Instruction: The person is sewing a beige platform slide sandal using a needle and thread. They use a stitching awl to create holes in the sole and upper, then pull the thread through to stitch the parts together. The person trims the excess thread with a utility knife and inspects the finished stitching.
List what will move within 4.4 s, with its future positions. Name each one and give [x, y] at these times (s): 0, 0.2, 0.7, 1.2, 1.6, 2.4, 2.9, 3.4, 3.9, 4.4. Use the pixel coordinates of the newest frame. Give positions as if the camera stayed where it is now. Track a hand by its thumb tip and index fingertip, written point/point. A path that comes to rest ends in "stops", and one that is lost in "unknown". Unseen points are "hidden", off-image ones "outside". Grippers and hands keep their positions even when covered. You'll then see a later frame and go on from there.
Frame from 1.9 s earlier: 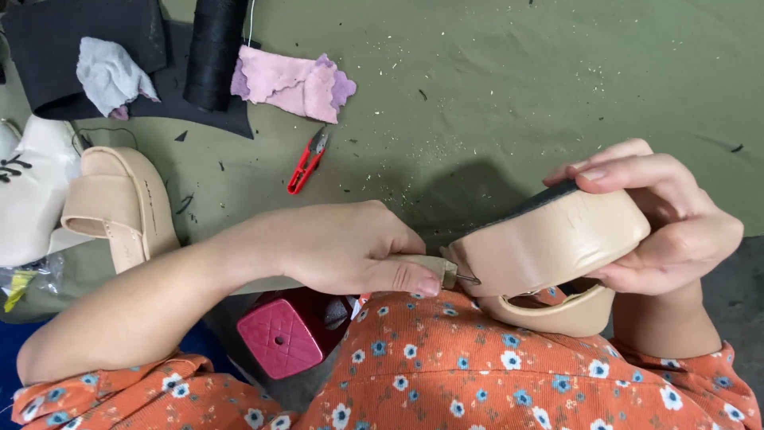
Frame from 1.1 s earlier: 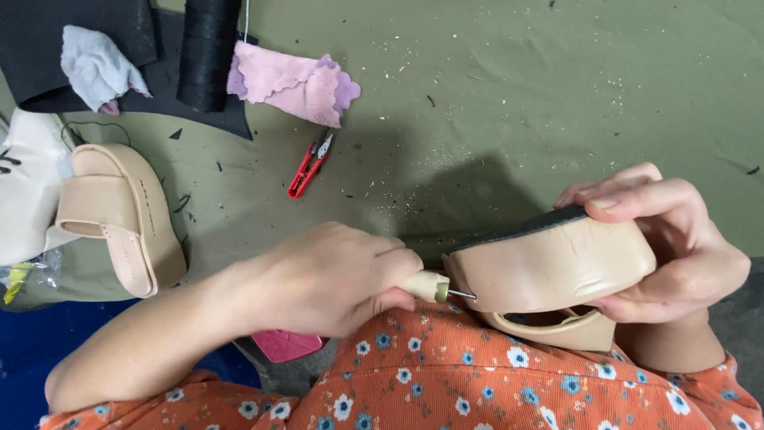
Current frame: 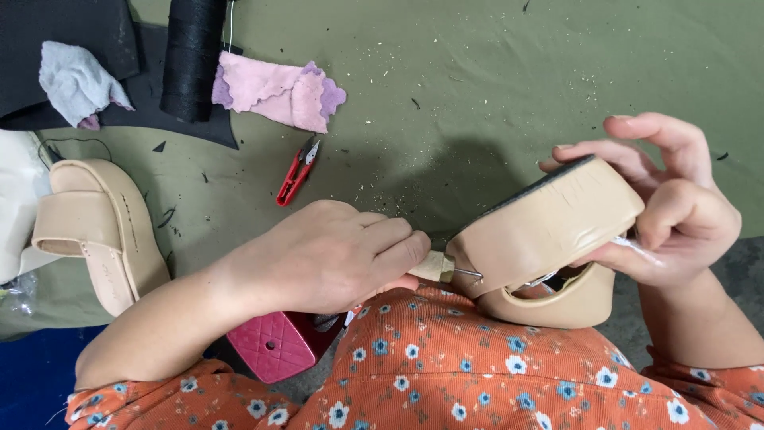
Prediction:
beige platform slide sandal: [544, 239] [550, 239] [549, 237] [550, 241] [551, 243] [550, 232] [551, 225] [556, 222] [553, 229] [548, 228]
stitching awl with wooden handle: [434, 268] [442, 271] [444, 278] [442, 278] [444, 284] [438, 273] [445, 263] [440, 246] [426, 242] [422, 238]
white thread: [630, 245] [655, 223] [633, 228] [574, 275] [573, 293] [627, 225] [645, 209] [664, 190] [663, 205] [662, 200]
left hand: [425, 280]/[408, 248] [433, 289]/[419, 254] [441, 298]/[403, 277] [441, 295]/[401, 280] [441, 304]/[408, 279] [438, 294]/[400, 276] [433, 283]/[411, 256] [429, 253]/[411, 224] [405, 245]/[384, 249] [407, 251]/[394, 219]
right hand: [590, 247]/[648, 245] [603, 252]/[673, 210] [611, 234]/[633, 227] [623, 276]/[634, 288] [629, 311]/[621, 309] [615, 231]/[641, 227] [629, 219]/[646, 217] [627, 230]/[609, 177] [628, 237]/[607, 203] [624, 237]/[612, 195]

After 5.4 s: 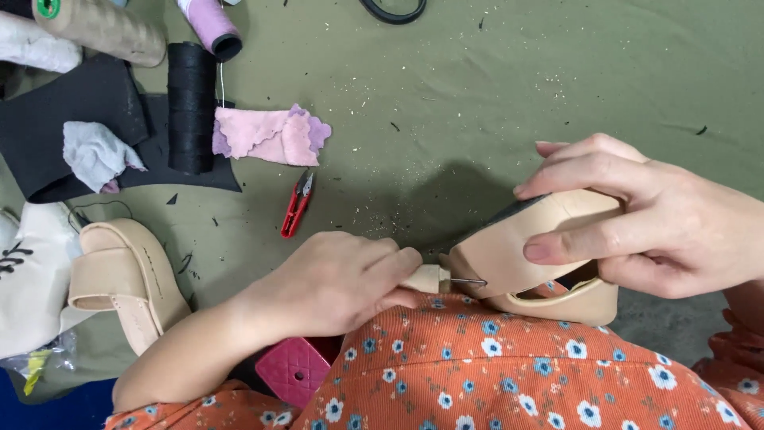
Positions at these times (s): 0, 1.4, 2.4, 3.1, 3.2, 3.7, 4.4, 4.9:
beige platform slide sandal: [534, 258] [515, 258] [517, 260] [514, 261] [514, 264] [515, 261] [510, 256] [508, 254]
stitching awl with wooden handle: [430, 279] [406, 289] [407, 288] [403, 288] [402, 293] [402, 295] [393, 287] [391, 290]
left hand: [418, 297]/[410, 266] [384, 306]/[392, 286] [392, 308]/[380, 275] [391, 313]/[371, 277] [385, 316]/[373, 293] [385, 319]/[375, 283] [376, 299]/[339, 308] [372, 315]/[354, 294]
right hand: [595, 236]/[533, 256] [576, 272]/[507, 261] [571, 273]/[511, 256] [569, 274]/[507, 260] [571, 275]/[505, 262] [568, 271]/[509, 259] [553, 269]/[504, 257] [551, 271]/[497, 259]

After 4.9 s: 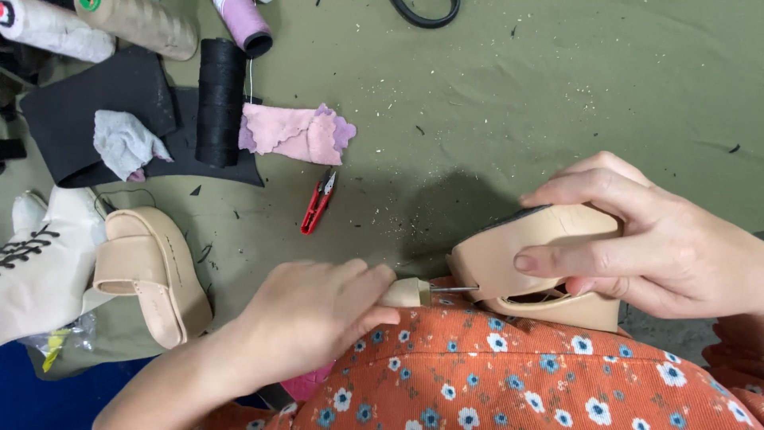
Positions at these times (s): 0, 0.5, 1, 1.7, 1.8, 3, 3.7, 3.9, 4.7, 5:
beige platform slide sandal: [534, 264] [559, 237] [579, 215] [565, 199] [544, 211] [464, 249] [483, 248] [492, 237] [578, 153] [541, 151]
stitching awl with wooden handle: [408, 293] [229, 242] [211, 171] [388, 113] stops
white thread: hidden [405, 206] [528, 203] [477, 177] [455, 153] [383, 246] [407, 234] [409, 212] [475, 169] [512, 128]
left hand: [394, 317]/[375, 295] [218, 254]/[231, 239] [204, 202]/[210, 186] [421, 191]/[421, 142] [440, 215]/[446, 180] [358, 262]/[363, 267] [356, 225]/[354, 230] [336, 209]/[342, 204] [327, 184]/[323, 160] [327, 191]/[320, 187]
right hand: [578, 284]/[522, 269] [638, 222]/[589, 198] [688, 186]/[642, 163] [603, 203]/[574, 163] [546, 226]/[523, 180] [449, 278]/[416, 240] [476, 280]/[449, 235] [476, 268]/[456, 213] [662, 109]/[602, 74] [653, 58]/[616, 44]

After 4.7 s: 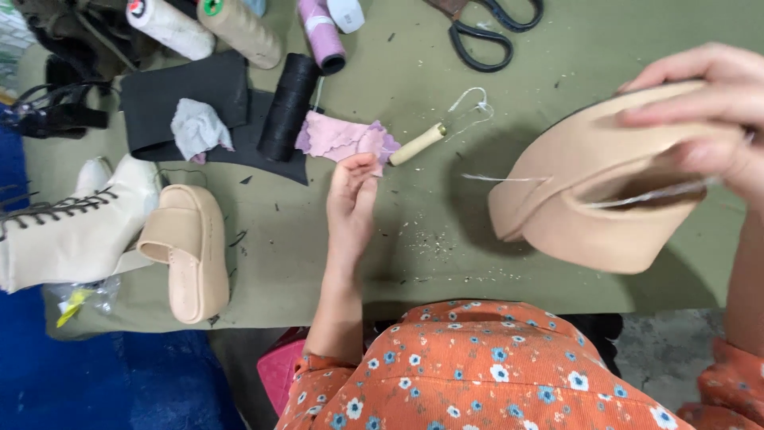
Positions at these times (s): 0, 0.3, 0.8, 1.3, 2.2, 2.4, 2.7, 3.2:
beige platform slide sandal: [603, 176] [568, 184] [574, 231] [559, 220] [575, 230] [576, 230] [577, 226] [566, 196]
red thread snips: [353, 202] [353, 200] [364, 186] [343, 206] [575, 185] [598, 183] [597, 177] [493, 175]
white thread: [507, 179] [543, 160] [594, 204] [561, 178] [625, 196] [625, 195] [640, 177] [663, 189]
left hand: [370, 180]/[370, 159] [367, 187]/[362, 183] [366, 196]/[355, 169] [346, 225]/[337, 213] [576, 207]/[529, 185] [603, 203]/[553, 181] [599, 195]/[557, 174] [516, 218]/[509, 186]
right hand: [681, 142]/[630, 111] [678, 113]/[646, 99] [668, 158]/[639, 151] [610, 210]/[584, 165] [640, 177]/[632, 192] [639, 177]/[629, 191] [667, 156]/[649, 170] [682, 199]/[664, 194]

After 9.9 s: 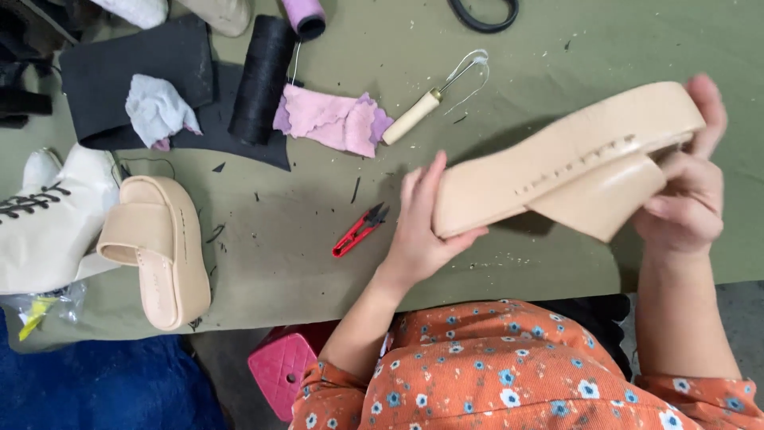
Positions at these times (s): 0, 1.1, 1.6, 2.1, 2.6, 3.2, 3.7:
beige platform slide sandal: [569, 164] [564, 139] [587, 116] [573, 133] [577, 133] [572, 144] [585, 127]
left hand: [483, 228]/[445, 158] [534, 277]/[501, 196] [621, 214]/[614, 100] [564, 120]/[560, 55] [553, 159]/[555, 64] [545, 154]/[555, 76] [548, 169]/[558, 80]
right hand: [653, 200]/[653, 197] [588, 13]/[568, 39] [593, 19]/[571, 44] [613, 31]/[585, 43] [613, 33]/[587, 48] [615, 36]/[591, 52] [605, 10]/[584, 27]

